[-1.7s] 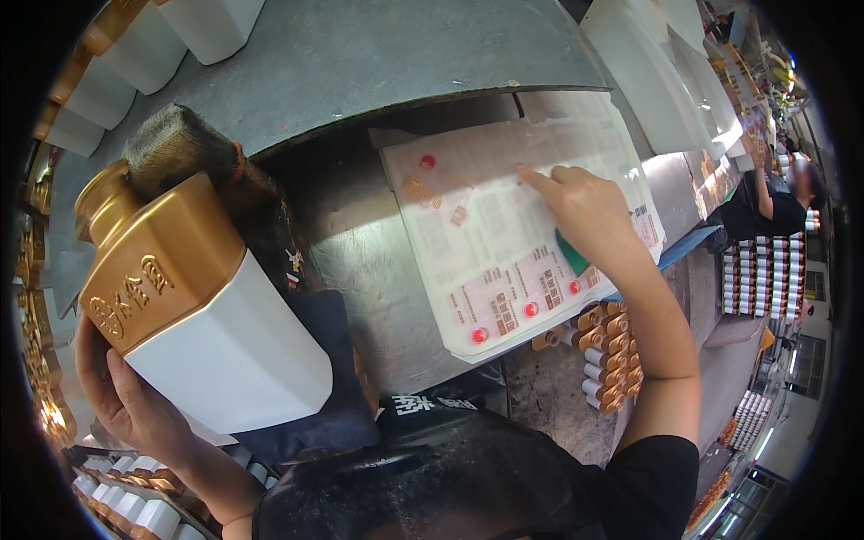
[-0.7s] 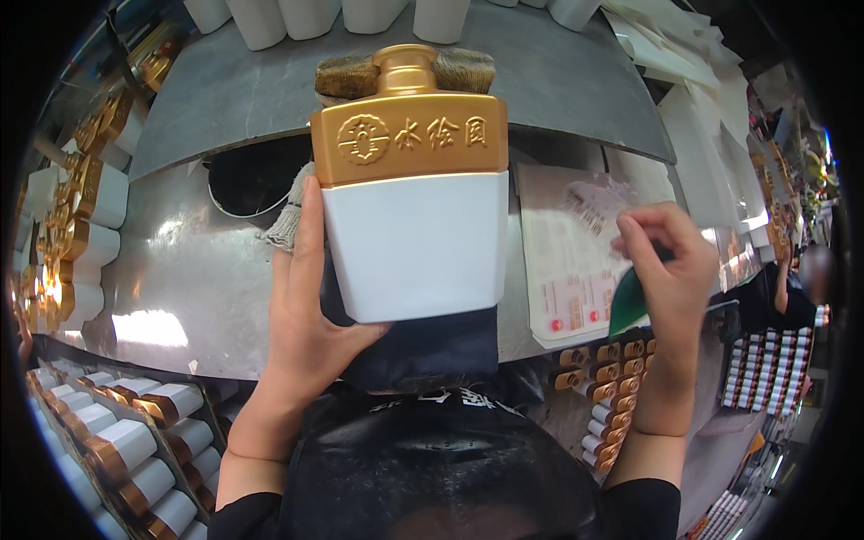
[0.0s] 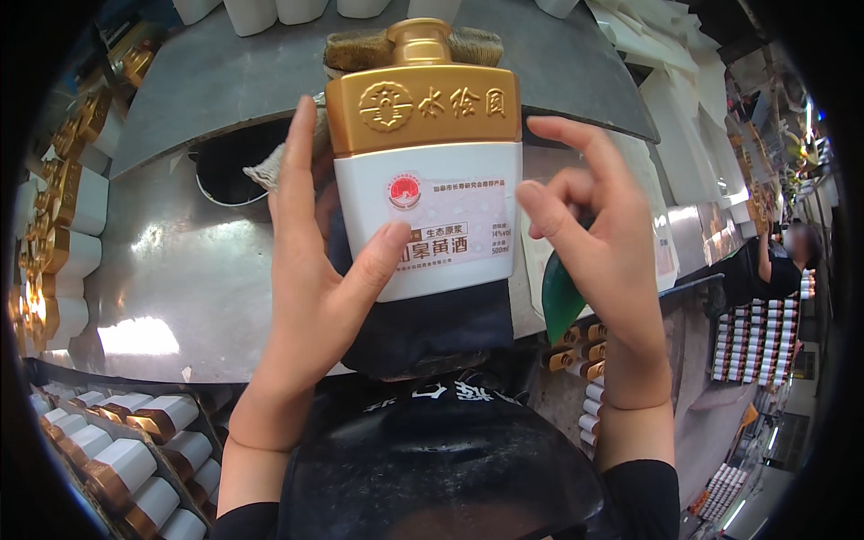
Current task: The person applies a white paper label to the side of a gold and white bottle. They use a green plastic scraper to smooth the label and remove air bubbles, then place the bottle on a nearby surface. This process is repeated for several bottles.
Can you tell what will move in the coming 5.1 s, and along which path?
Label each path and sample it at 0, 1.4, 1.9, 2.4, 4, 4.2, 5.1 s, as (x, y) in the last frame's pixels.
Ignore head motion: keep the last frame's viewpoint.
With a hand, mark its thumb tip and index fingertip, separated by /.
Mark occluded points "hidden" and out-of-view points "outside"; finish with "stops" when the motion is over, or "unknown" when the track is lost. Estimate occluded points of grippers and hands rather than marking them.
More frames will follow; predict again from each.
green plastic scraper: (560, 294) (532, 293) (576, 246) (527, 313) (516, 308) stops
left hand: (403, 227)/(311, 113) (387, 203)/(315, 117) (390, 210)/(319, 116) (389, 217)/(441, 183) (411, 230)/(468, 196) (421, 233)/(475, 199) (387, 229)/(441, 198)
right hand: (518, 197)/(536, 138) (481, 200)/(503, 137) (595, 146)/(540, 138) (540, 295)/(552, 286) (525, 286)/(539, 284) unknown

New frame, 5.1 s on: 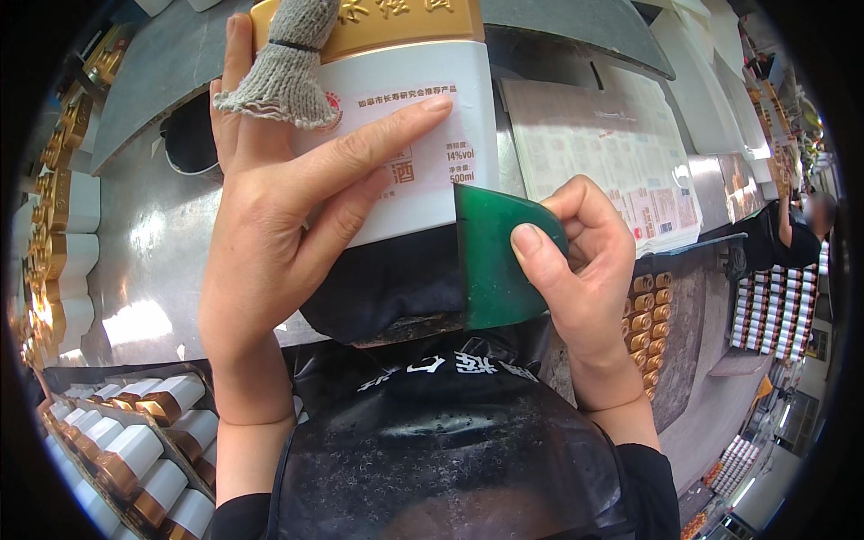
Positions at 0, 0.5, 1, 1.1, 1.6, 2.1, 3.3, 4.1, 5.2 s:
gold and white bottle: (385, 89) (385, 90) (384, 90) (385, 90) (387, 90) (378, 100) (363, 97) (368, 93) (360, 91)
green plastic scraper: (506, 255) (506, 253) (507, 253) (507, 252) (503, 251) (550, 233) (527, 220) (474, 148) (550, 112)
label with red logo: (416, 143) (416, 142) (415, 141) (416, 141) (417, 139) (390, 147) (387, 141) (384, 140) (380, 137)
left hand: (343, 173)/(402, 130) (368, 167)/(439, 114) (362, 159)/(431, 97) (350, 155)/(416, 94) (376, 167)/(458, 123) (326, 156)/(329, 44) (346, 159)/(260, 46) (375, 203)/(261, 52) (358, 196)/(262, 76)
right hand: (516, 230)/(536, 229) (515, 228)/(535, 225) (515, 228)/(536, 226) (515, 230)/(538, 228) (513, 231)/(537, 228) (566, 196)/(561, 181) (451, 123)/(526, 148) (498, 92)/(497, 30) (563, 88)/(583, 52)

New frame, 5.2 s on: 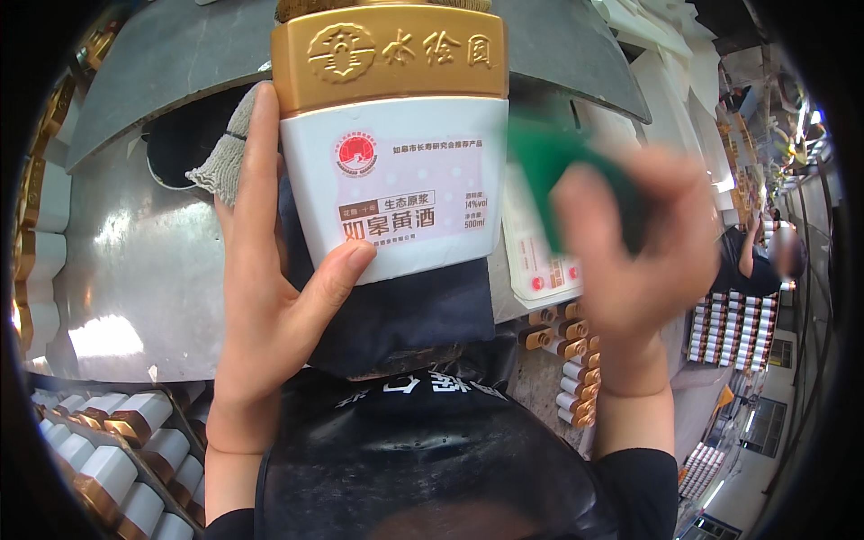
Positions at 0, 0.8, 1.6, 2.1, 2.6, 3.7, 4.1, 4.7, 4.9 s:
gold and white bottle: (393, 135) (383, 131) (377, 139) (433, 218) (641, 349) (534, 350) (533, 356) (539, 358) (542, 359)
green plastic scraper: (560, 175) (334, 215) (615, 121) (456, 188) (611, 347) (508, 359) (523, 368) (571, 343) (602, 324)
label with red logo: (410, 188) (405, 164) (386, 191) (535, 300) (635, 384) hidden hidden hidden hidden
left hand: (377, 239)/(277, 93) (187, 213)/(220, 128) (194, 84)/(283, 71) (104, 91)/(233, 21) (723, 249)/(619, 100) (258, 4)/outside (393, 105)/(408, 75) unknown
right hand: (574, 155)/(600, 126) (380, 276)/(350, 269) (628, 51)/(596, 20) (399, 186)/(390, 77) (644, 348)/(641, 270) (529, 351)/(526, 352) (545, 352)/(542, 354) (624, 301)/(625, 295) (632, 290)/(630, 286)

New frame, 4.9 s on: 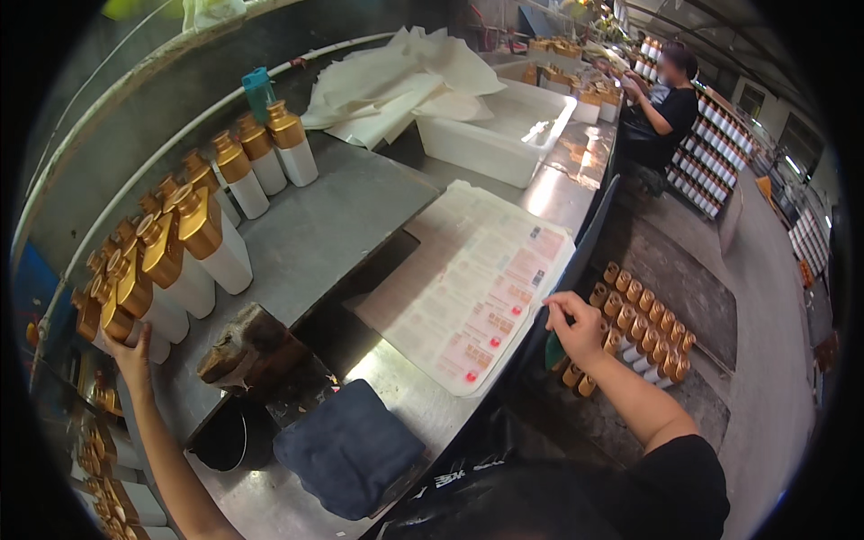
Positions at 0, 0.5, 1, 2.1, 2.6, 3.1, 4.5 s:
gold and white bottle: (132, 331) (115, 379) (272, 451) (283, 400) (280, 408) stops
green plastic scraper: (555, 348) (577, 294) (586, 242) (404, 439) (356, 392) (378, 410) hidden
label with text and barcode: (543, 243) (543, 243) (549, 239) (318, 437) (293, 429) (298, 428) (290, 430)
left hand: (142, 322)/(106, 312) (104, 393)/(104, 385) (223, 485)/(229, 466) (306, 487)/(293, 458) (308, 445)/(226, 411) (284, 428)/(212, 395) (299, 441)/(222, 399)
right hand: (552, 304)/(548, 303) (559, 253)/(557, 244) (558, 239)/(567, 226) (359, 433)/(345, 403) (304, 368)/(296, 346) (321, 398)/(332, 357) unknown

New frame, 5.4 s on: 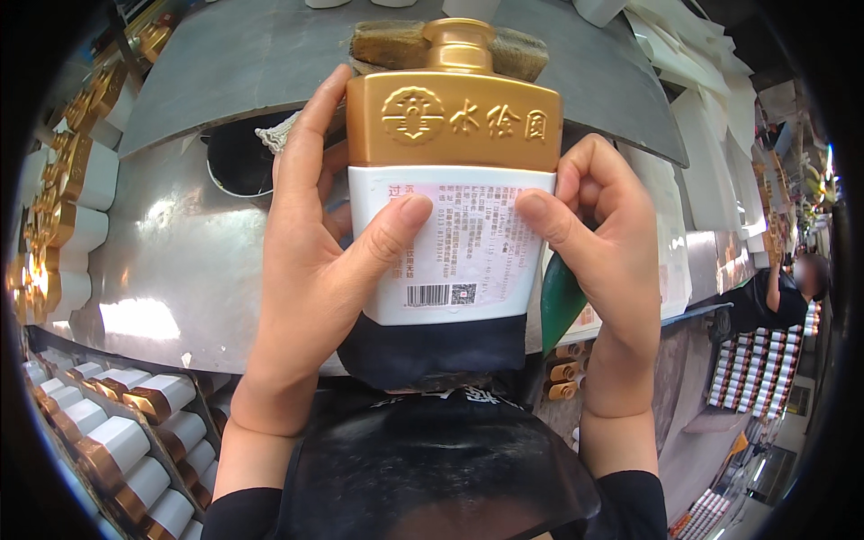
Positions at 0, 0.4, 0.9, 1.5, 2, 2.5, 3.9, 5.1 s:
gold and white bottle: (452, 192) (452, 190) (458, 195) (446, 191) (445, 185) (445, 185) (468, 194) (482, 187)
green plastic scraper: (560, 297) (558, 295) (618, 261) (559, 113) (430, 258) (574, 201) (521, 355) (603, 367)
label with text and barcode: (459, 243) (461, 243) (465, 245) (457, 240) (458, 215) (458, 215) (472, 234) hidden
label with red logo: hidden hidden hidden hidden hidden (554, 306) hidden (574, 295)
left hand: (419, 190)/(348, 88) (415, 188)/(351, 88) (423, 268)/(341, 109) (437, 294)/(352, 123) (421, 361)/(330, 150) (267, 268)/(302, 156) (407, 295)/(285, 161) (337, 262)/(268, 132)
right hand: (517, 196)/(567, 199) (515, 198)/(561, 205) (623, 153)/(598, 178) (587, 143)/(623, 67) (480, 306)/(447, 299) (551, 250)/(538, 212) (530, 362)/(538, 333) (602, 315)/(589, 286)

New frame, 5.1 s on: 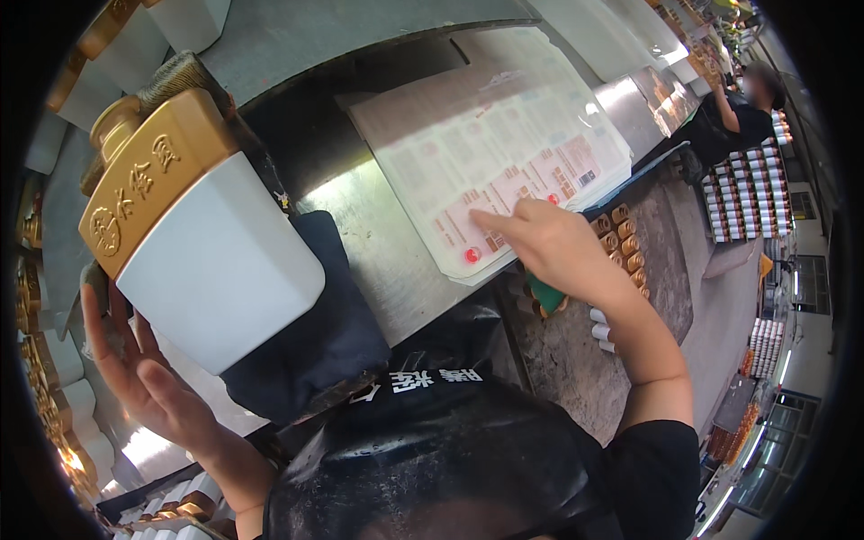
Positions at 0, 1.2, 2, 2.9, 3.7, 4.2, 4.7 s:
gold and white bottle: (200, 236) (190, 251) (144, 289) (182, 249) (161, 269) (174, 269) (176, 267)
green plastic scraper: (545, 290) (477, 92) (335, 354) (358, 306) (402, 184) (357, 338) (356, 335)
label with red logo: (473, 227) (438, 90) (228, 285) (221, 284) (217, 286) (221, 282) (225, 282)
left hand: (146, 370)/(91, 290) (111, 364)/(87, 323) (231, 355)/(114, 267) (175, 292)/(101, 230) (195, 322)/(184, 267) (212, 308)/(226, 263) (221, 312)/(233, 265)
right hand: (516, 232)/(482, 210) (434, 68)/(431, 57) (237, 262)/(258, 255) (260, 249)/(264, 107) (399, 138)/(387, 122) (353, 324)/(375, 296) (352, 324)/(372, 296)

